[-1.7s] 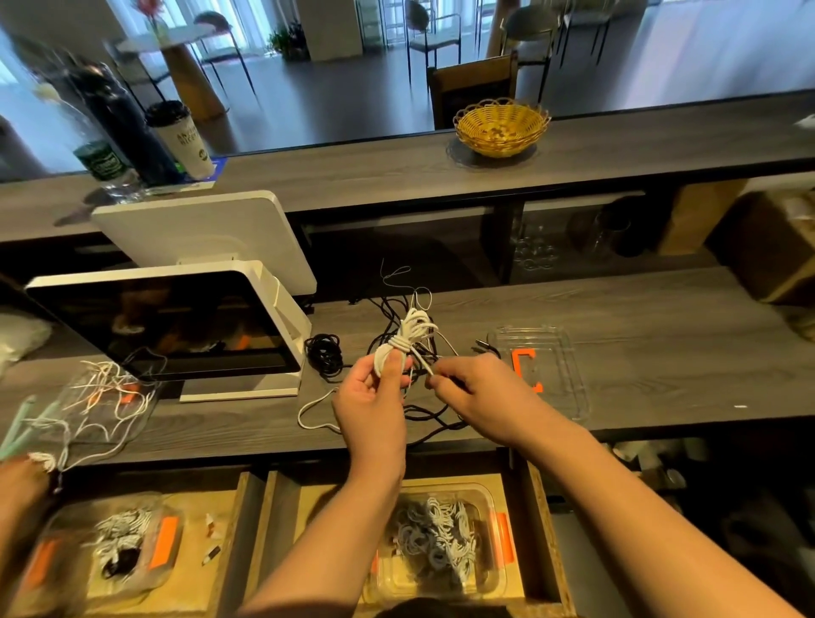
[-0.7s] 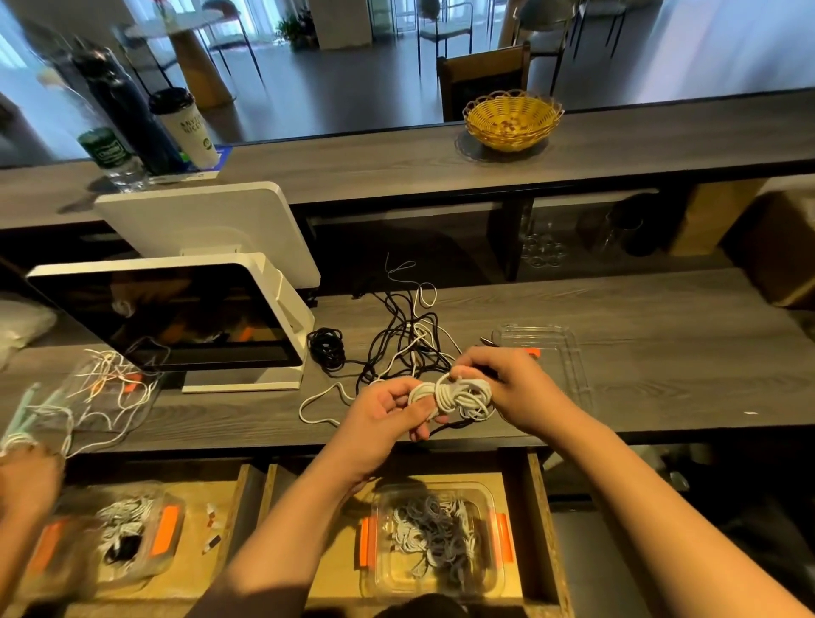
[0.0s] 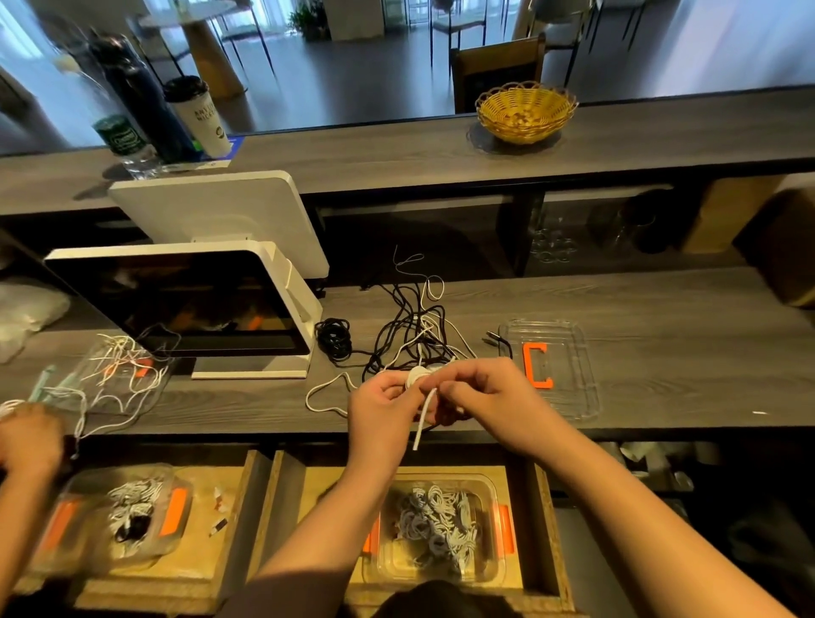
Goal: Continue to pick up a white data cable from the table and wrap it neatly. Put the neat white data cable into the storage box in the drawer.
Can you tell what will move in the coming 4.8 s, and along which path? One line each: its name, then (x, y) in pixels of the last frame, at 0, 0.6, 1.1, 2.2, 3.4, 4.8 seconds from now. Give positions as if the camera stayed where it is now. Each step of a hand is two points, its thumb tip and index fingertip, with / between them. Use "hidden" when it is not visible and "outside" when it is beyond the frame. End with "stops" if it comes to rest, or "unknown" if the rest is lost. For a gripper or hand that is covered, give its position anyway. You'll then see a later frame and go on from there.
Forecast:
coiled white data cable: (423, 386) (438, 387) (438, 396) (451, 397) (458, 436) hidden
long white data cable: (420, 334) (420, 334) (420, 334) (420, 334) (420, 334) (434, 346)
left hand: (429, 382)/(426, 378) (425, 372)/(433, 371) (429, 383)/(434, 382) (437, 404)/(438, 387) (425, 442)/(437, 431) (458, 431)/(463, 434)
right hand: (438, 386)/(420, 385) (452, 370)/(435, 345) (447, 388)/(438, 375) (435, 409)/(435, 380) (450, 445)/(442, 434) (483, 413)/(486, 413)

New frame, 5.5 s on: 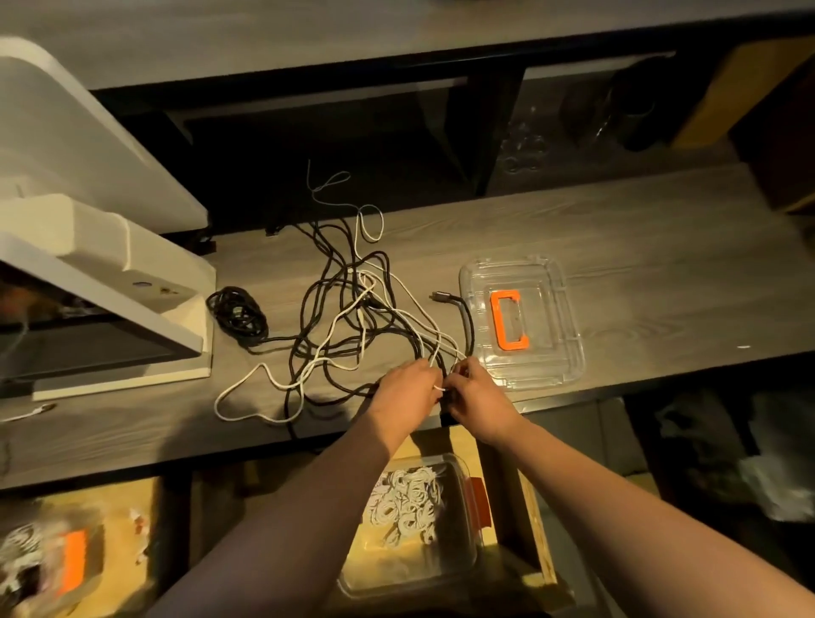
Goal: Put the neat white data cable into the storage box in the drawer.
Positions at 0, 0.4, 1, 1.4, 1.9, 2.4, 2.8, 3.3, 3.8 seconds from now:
long white data cable: (376, 319) (378, 335) (405, 404) (412, 417) (405, 403) (393, 414) (390, 412) (415, 462) (379, 433)
left hand: (438, 385)/(439, 380) (424, 393)/(411, 409) (327, 407)/(331, 439) (283, 407)/(292, 423) (255, 393)/(280, 419) (231, 404)/(244, 445) (185, 434)/(220, 433) (377, 390)/(399, 436) (252, 410)/(280, 441)
right hand: (451, 406)/(441, 386) (455, 361)/(458, 364) (497, 312)/(487, 337) (521, 293)/(542, 340) (523, 292)/(524, 314) (534, 289)/(526, 322) (563, 285)/(546, 310) (414, 363)/(401, 316) (446, 349)/(463, 407)

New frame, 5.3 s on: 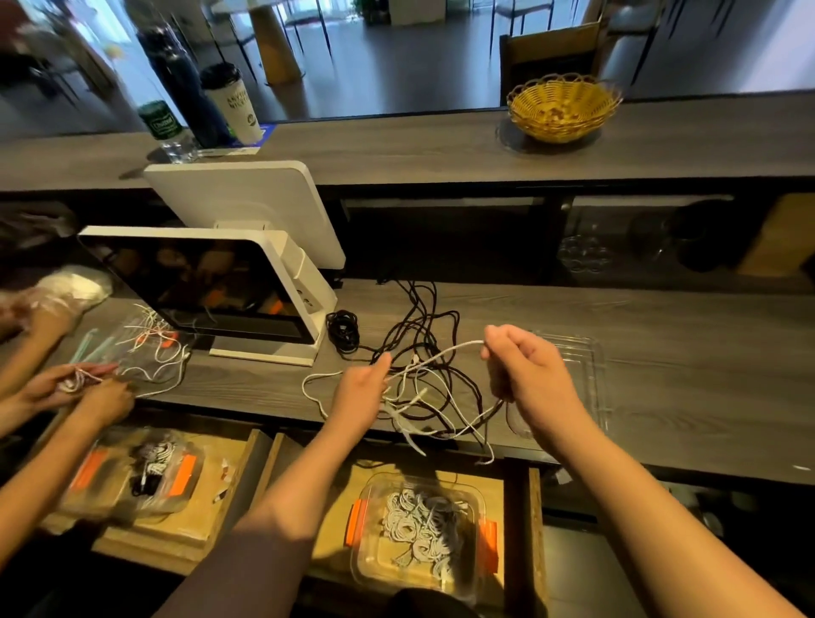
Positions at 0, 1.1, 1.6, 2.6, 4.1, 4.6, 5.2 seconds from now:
long white data cable: (420, 392) (428, 402) (440, 410) (458, 413) (418, 425) (385, 405) (362, 410)
left hand: (388, 351)/(383, 388) (391, 320)/(382, 356) (447, 344)/(446, 369) (451, 366)/(495, 401) (487, 456)/(494, 489) (340, 350)/(385, 340) (351, 356)/(398, 363)
right hand: (487, 329)/(480, 361) (502, 333)/(497, 363) (465, 378)/(456, 402) (489, 441)/(487, 475) (482, 434)/(484, 442) (432, 440)/(425, 456) (337, 458)/(336, 480)

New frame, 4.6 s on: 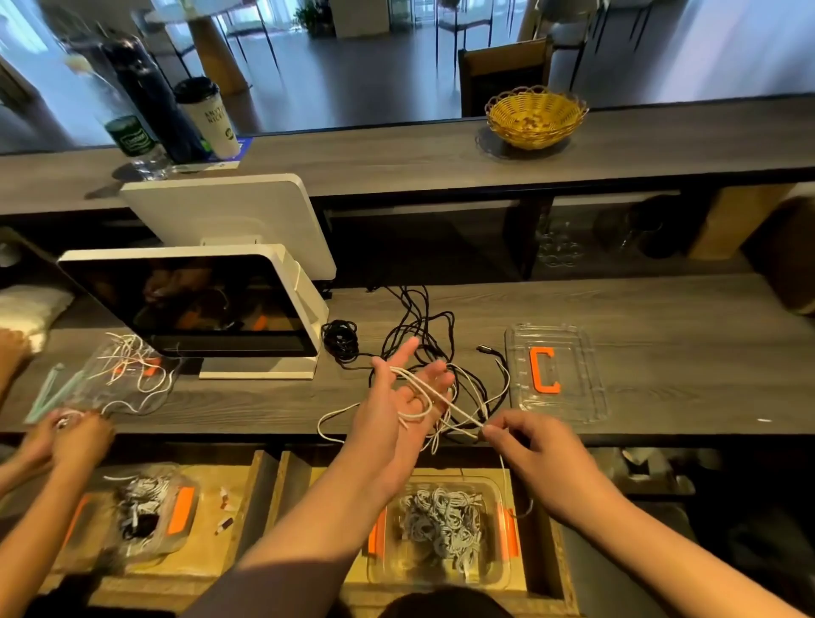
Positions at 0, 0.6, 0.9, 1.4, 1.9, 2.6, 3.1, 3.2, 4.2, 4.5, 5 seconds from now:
long white data cable: (430, 401) (412, 407) (418, 404) (432, 409) (434, 398) (415, 391) (427, 397) (427, 404) (406, 394) (399, 398) (407, 408)
left hand: (380, 353)/(421, 340) (395, 357)/(433, 361) (435, 388)/(465, 432) (480, 435)/(471, 459) (423, 356)/(461, 355) (403, 343)/(439, 346) (442, 367)/(458, 420) (450, 372)/(470, 423) (377, 351)/(414, 344) (370, 349)/(407, 341) (393, 358)/(441, 380)
right hand: (480, 429)/(475, 444) (399, 455)/(400, 477) (414, 421)/(421, 425) (458, 408)/(480, 428) (460, 409)/(461, 433) (397, 433)/(404, 457) (418, 407)/(436, 410) (429, 400)/(452, 404) (460, 421)/(459, 426) (427, 441)/(424, 442) (386, 450)/(388, 473)

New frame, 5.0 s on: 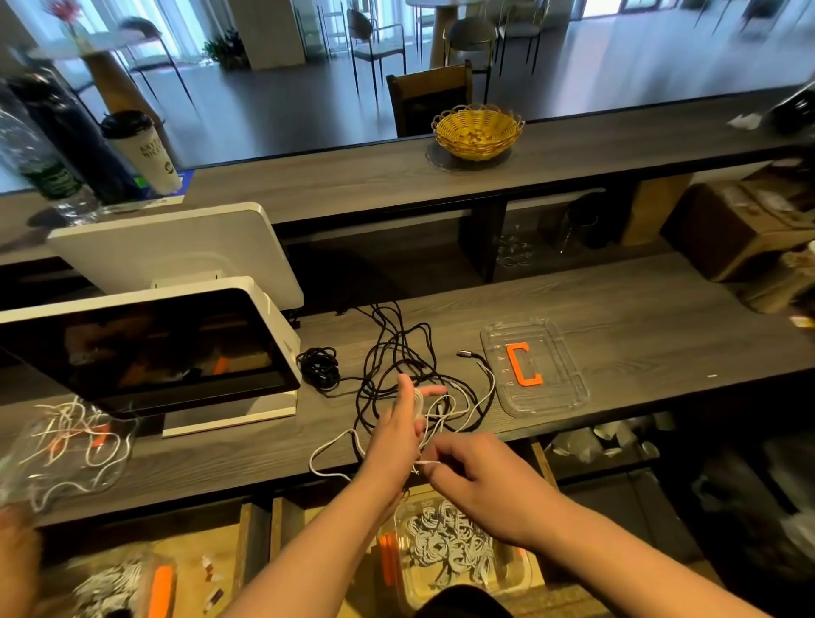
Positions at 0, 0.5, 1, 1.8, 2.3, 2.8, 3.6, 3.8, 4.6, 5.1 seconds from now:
long white data cable: (430, 418) (437, 420) (438, 428) (392, 394) (428, 389) (384, 384) (465, 395) (470, 392) (400, 341) (340, 322)
left hand: (405, 371)/(453, 386) (470, 403)/(468, 454) (449, 399)/(479, 405) (359, 359)/(390, 345) (414, 349)/(462, 372) (342, 351)/(382, 348) (492, 380)/(485, 403) (477, 362)/(496, 387) (355, 321)/(381, 292) (285, 305)/(314, 276)
right hand: (420, 465)/(429, 488) (445, 410)/(465, 405) (483, 388)/(494, 390) (449, 435)/(445, 441) (432, 405)/(425, 413) (432, 439)/(432, 450) (460, 377)/(461, 366) (473, 355)/(472, 356) (477, 323)/(474, 329) (462, 323)/(461, 327)

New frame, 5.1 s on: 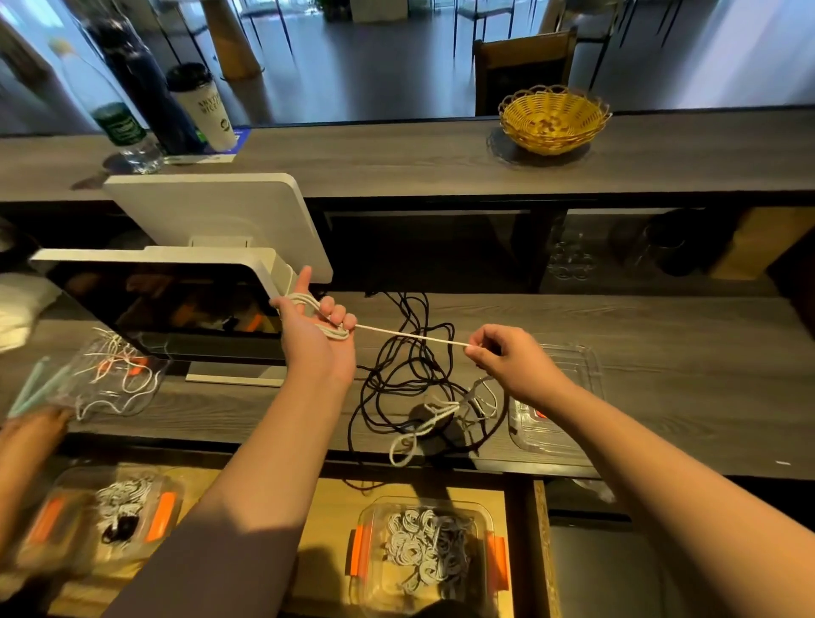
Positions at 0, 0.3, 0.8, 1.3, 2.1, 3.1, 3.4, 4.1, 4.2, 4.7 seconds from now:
long white data cable: (331, 321) (319, 322) (407, 357) (413, 338) (338, 277) (318, 254) (322, 286) (400, 361) (403, 369) (401, 370)
left hand: (277, 294)/(316, 268) (274, 286)/(313, 275) (409, 307)/(419, 327) (426, 302)/(427, 332) (324, 227)/(329, 261) (300, 187)/(308, 226) (305, 235)/(312, 261) (392, 311)/(434, 325) (400, 318)/(438, 329) (390, 322)/(430, 318)
right hand: (466, 348)/(464, 351) (457, 347)/(454, 346) (430, 341)/(429, 341) (437, 329)/(432, 327) (484, 363)/(480, 361) (454, 374)/(450, 375) (483, 331)/(474, 333) (414, 341)/(399, 339) (418, 352)/(406, 347) (421, 366)/(424, 346)

